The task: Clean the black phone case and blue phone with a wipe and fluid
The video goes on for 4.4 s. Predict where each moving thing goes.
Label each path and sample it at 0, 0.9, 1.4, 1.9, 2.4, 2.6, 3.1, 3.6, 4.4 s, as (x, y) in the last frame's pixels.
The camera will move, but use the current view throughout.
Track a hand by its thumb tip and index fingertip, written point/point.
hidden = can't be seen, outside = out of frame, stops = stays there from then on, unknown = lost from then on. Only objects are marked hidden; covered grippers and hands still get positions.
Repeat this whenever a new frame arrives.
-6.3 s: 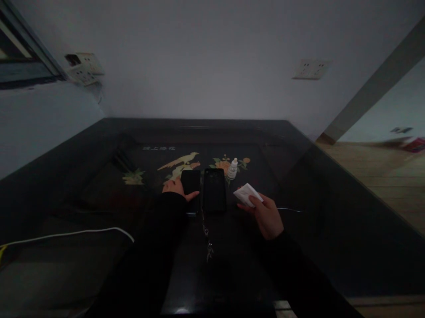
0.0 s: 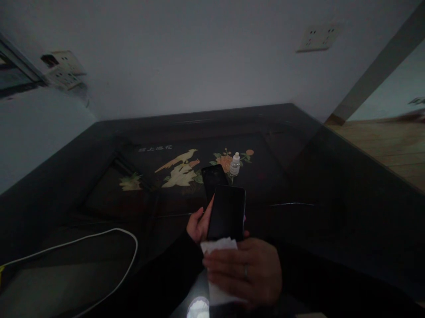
dark blue phone: (226, 228) (223, 231) (221, 226) (223, 226) (227, 227) (231, 231) (227, 229) (225, 237) (226, 232)
white folded wipe: (222, 269) (249, 192) (232, 232) (227, 261) (224, 269) (219, 267) (222, 264) (250, 197) (231, 236)
right hand: (234, 303)/(212, 271) (246, 210)/(233, 196) (238, 258)/(220, 236) (238, 293)/(217, 264) (233, 306)/(212, 271) (224, 296)/(206, 271) (232, 298)/(211, 269) (250, 215)/(236, 200) (236, 258)/(220, 240)

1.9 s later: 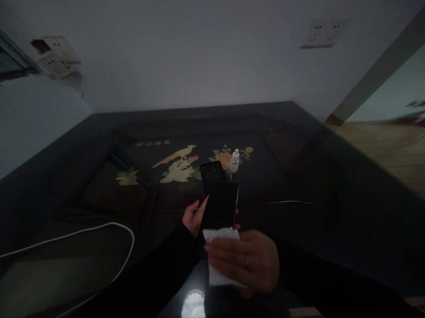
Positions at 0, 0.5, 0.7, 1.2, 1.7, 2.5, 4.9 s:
dark blue phone: (220, 222) (224, 223) (228, 227) (225, 224) (222, 233) (223, 228) (228, 228)
white folded wipe: (223, 256) (220, 264) (215, 261) (218, 259) (249, 194) (229, 231) (246, 190)
left hand: (201, 200)/(218, 194) (204, 200)/(222, 193) (208, 205)/(225, 195) (205, 204)/(226, 194) (203, 208)/(220, 199) stops
right hand: (233, 287)/(213, 259) (229, 300)/(208, 266) (220, 290)/(203, 265) (228, 292)/(208, 263) (247, 211)/(234, 196) (232, 253)/(217, 235) (244, 205)/(232, 189)

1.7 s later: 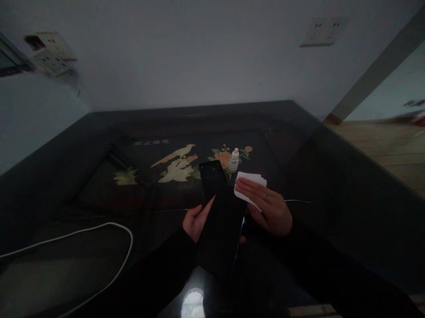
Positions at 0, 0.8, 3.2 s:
white folded wipe: (250, 189) (230, 228) (247, 186)
right hand: (249, 207)/(235, 192) (234, 250)/(218, 231) (245, 200)/(232, 184)

